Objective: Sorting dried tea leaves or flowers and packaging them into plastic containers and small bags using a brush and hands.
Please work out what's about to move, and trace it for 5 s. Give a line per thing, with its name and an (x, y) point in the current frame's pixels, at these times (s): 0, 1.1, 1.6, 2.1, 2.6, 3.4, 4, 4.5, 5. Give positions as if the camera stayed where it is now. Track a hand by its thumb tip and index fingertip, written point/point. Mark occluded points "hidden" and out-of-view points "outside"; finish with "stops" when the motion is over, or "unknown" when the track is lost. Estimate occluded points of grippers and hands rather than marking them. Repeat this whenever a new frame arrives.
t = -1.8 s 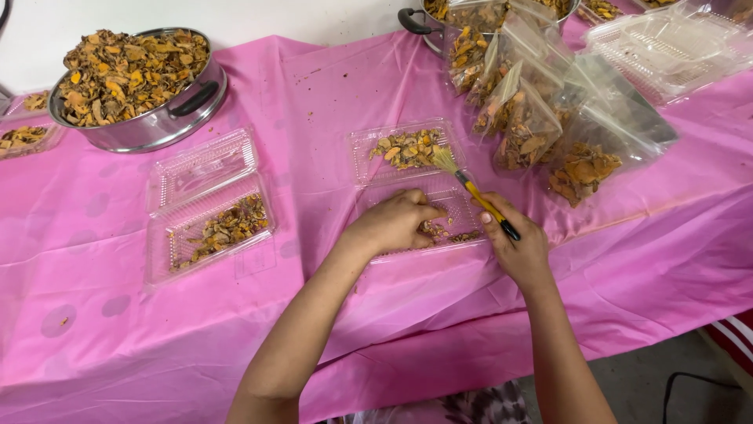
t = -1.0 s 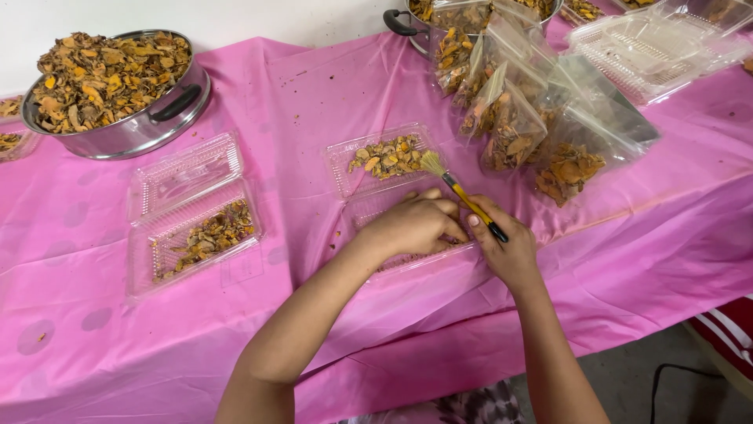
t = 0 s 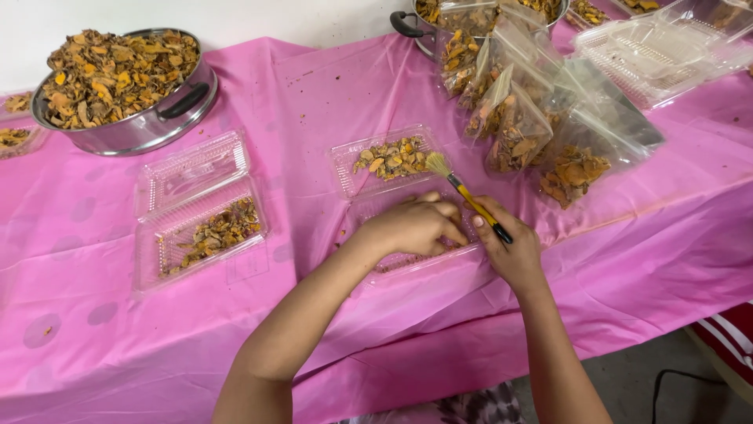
yellow-handled paintbrush: (468, 197) (468, 195) (468, 196) (468, 194) (468, 196) (468, 196) (469, 196) (460, 203) (460, 228)
left hand: (442, 252)/(464, 244) (440, 234)/(442, 229) (452, 245)/(457, 244) (421, 248)/(412, 224) (445, 242)/(437, 223) (437, 247)/(442, 237) (435, 218)/(445, 213) (414, 179)/(415, 163) (412, 172)/(413, 157)
right hand: (476, 218)/(474, 198) (474, 218)/(473, 198) (475, 218)/(474, 198) (476, 217)/(474, 198) (476, 219)/(474, 199) (475, 218)/(473, 198) (475, 219)/(473, 199) (474, 230)/(469, 208) (474, 239)/(466, 229)

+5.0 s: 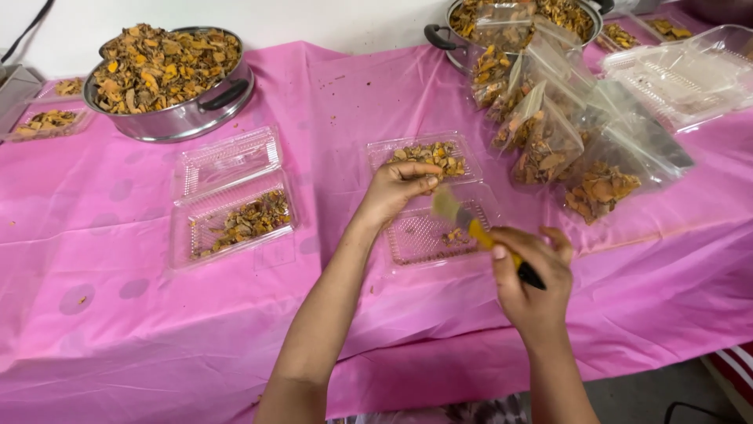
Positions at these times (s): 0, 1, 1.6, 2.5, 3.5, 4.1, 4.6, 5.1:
yellow-handled paintbrush: (485, 237) (536, 205) (512, 206) stops
left hand: (438, 180)/(439, 165) (238, 199)/(257, 174) (394, 250)/(391, 243) (454, 243)/(455, 238) (464, 249)/(462, 243) (460, 249)/(457, 248) (454, 214)/(462, 207) (275, 193)/(274, 185)
right hand: (498, 248)/(491, 238) (557, 208)/(547, 205) (521, 220)/(523, 204) (515, 223)/(516, 208) stops

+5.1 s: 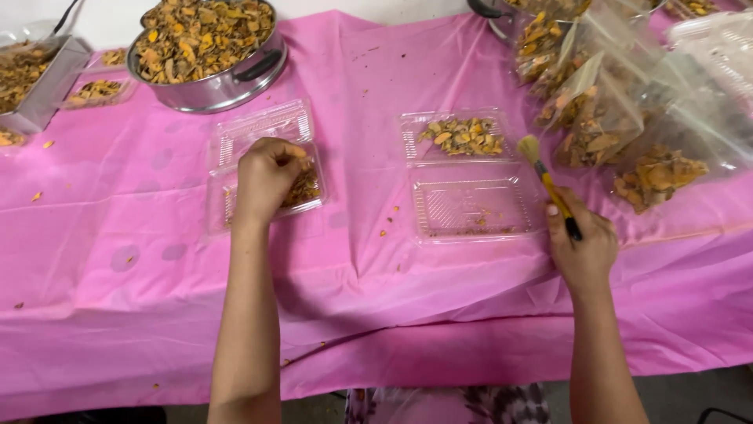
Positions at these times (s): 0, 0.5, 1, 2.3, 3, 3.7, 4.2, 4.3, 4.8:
yellow-handled paintbrush: (549, 186) (550, 186) (566, 183) (562, 192) (557, 186) (543, 205) (543, 206) (545, 201) (386, 136)
clear clamshell container with dried pieces in its lid: (466, 172) (466, 172) (466, 172) (466, 172) (470, 174) (440, 161) (427, 142) (428, 139) (424, 131)
left hand: (304, 162)/(303, 154) (453, 215)/(457, 197) (484, 214)/(476, 212) (295, 165)/(297, 161) (420, 152)/(411, 139) (383, 135)/(386, 139) (370, 132)/(372, 130) (373, 130)/(372, 132) (404, 147)/(389, 126)
right hand: (549, 208)/(557, 190) (548, 207)/(558, 191) (548, 210)/(554, 191) (547, 212)/(554, 194) (548, 216)/(556, 196) (556, 229)/(565, 211) (558, 229)/(567, 213) (562, 222)/(569, 203) (452, 211)/(465, 157)

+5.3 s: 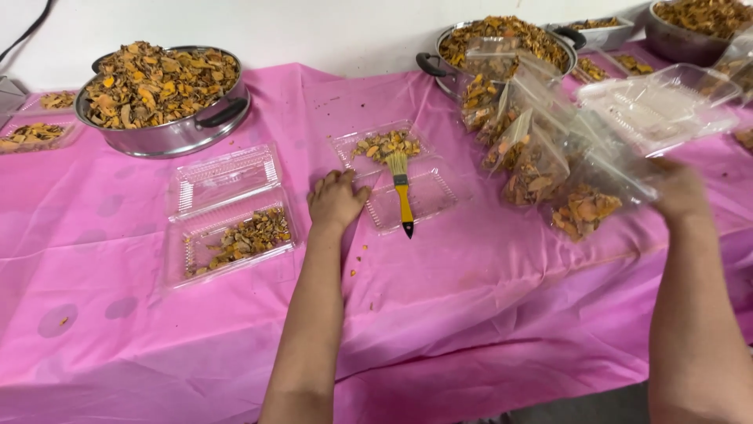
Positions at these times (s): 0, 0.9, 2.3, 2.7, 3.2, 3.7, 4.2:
small clear zip bag: hidden hidden (436, 202) (440, 203) (423, 205) (419, 207) (117, 241)
left hand: (367, 186)/(353, 171) (422, 184)/(363, 123) (458, 234)/(436, 178) (438, 221)/(429, 174) (436, 216)/(415, 168) (441, 229)/(415, 181) (145, 221)/(125, 213)

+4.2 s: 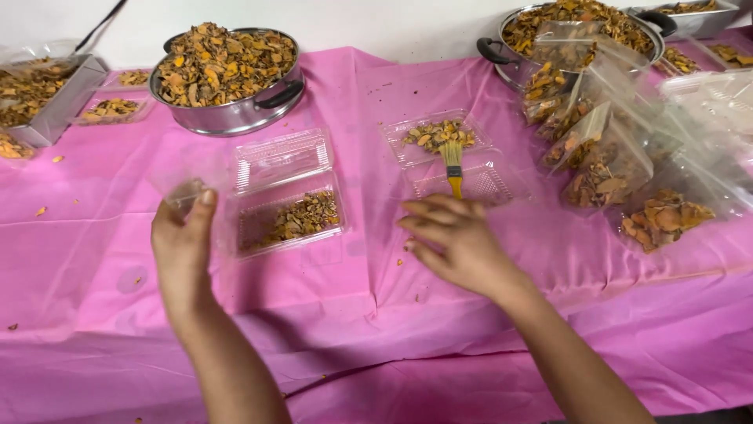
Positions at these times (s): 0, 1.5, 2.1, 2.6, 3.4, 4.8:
clear clamshell container with empty lid: (286, 191) (357, 187) stops
small clear zip bag: (192, 210) (290, 253) (332, 205) (301, 230) (307, 246) (335, 216)
left hand: (217, 193)/(199, 184) (338, 255)/(307, 213) (344, 230)/(321, 177) (339, 230)/(325, 196) (329, 242)/(326, 231) (366, 224)/(339, 194)
right hand: (411, 243)/(401, 226) (376, 236)/(359, 224) (355, 186)/(343, 164) (367, 183)/(351, 156) (330, 254)/(341, 231) (355, 184)/(339, 162)

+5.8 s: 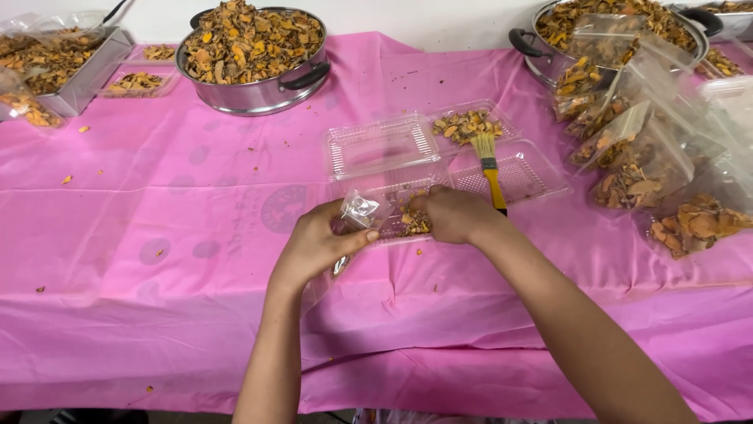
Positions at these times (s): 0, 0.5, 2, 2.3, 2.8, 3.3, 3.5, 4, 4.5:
clear clamshell container with empty lid: (388, 179) (388, 179) (370, 170) (384, 173) (386, 167) stops
small clear zip bag: (347, 233) (336, 230) (321, 235) (330, 236) (332, 233) (337, 231) (341, 228) (359, 208) (353, 206)
left hand: (385, 239)/(368, 218) (378, 224)/(363, 210) (333, 219)/(321, 207) (349, 224)/(331, 209) (356, 227)/(335, 212) (361, 235)/(336, 205) (367, 241)/(347, 197) (387, 222)/(363, 181) (374, 206)/(368, 188)
right hand: (440, 226)/(411, 209) (391, 221)/(373, 206) (341, 240)/(339, 219) (351, 247)/(341, 220) (390, 231)/(380, 206) (417, 222)/(406, 215) (408, 199)/(396, 193) (389, 184)/(370, 172) (366, 154)/(355, 149)

